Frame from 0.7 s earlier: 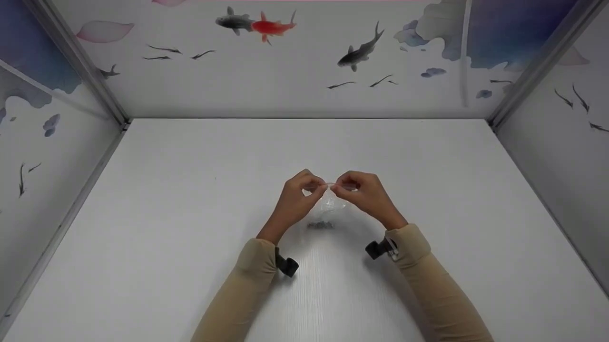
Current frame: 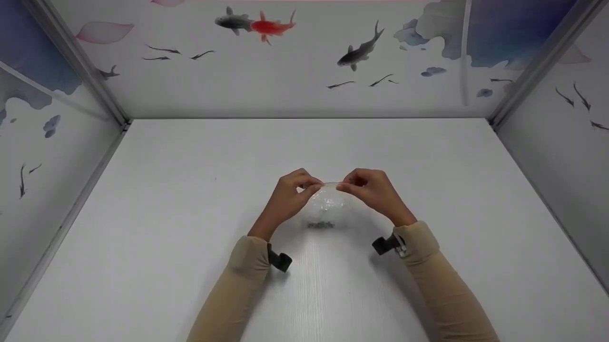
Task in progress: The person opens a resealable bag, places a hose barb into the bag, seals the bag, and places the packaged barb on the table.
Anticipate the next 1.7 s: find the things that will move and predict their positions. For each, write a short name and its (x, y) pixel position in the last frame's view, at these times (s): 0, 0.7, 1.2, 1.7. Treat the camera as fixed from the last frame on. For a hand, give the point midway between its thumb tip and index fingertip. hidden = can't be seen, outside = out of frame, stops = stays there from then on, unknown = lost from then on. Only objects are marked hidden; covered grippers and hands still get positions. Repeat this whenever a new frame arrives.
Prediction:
left hand: (326, 188) (321, 200) (317, 190) (314, 177)
right hand: (344, 190) (355, 200) (352, 194) (347, 182)

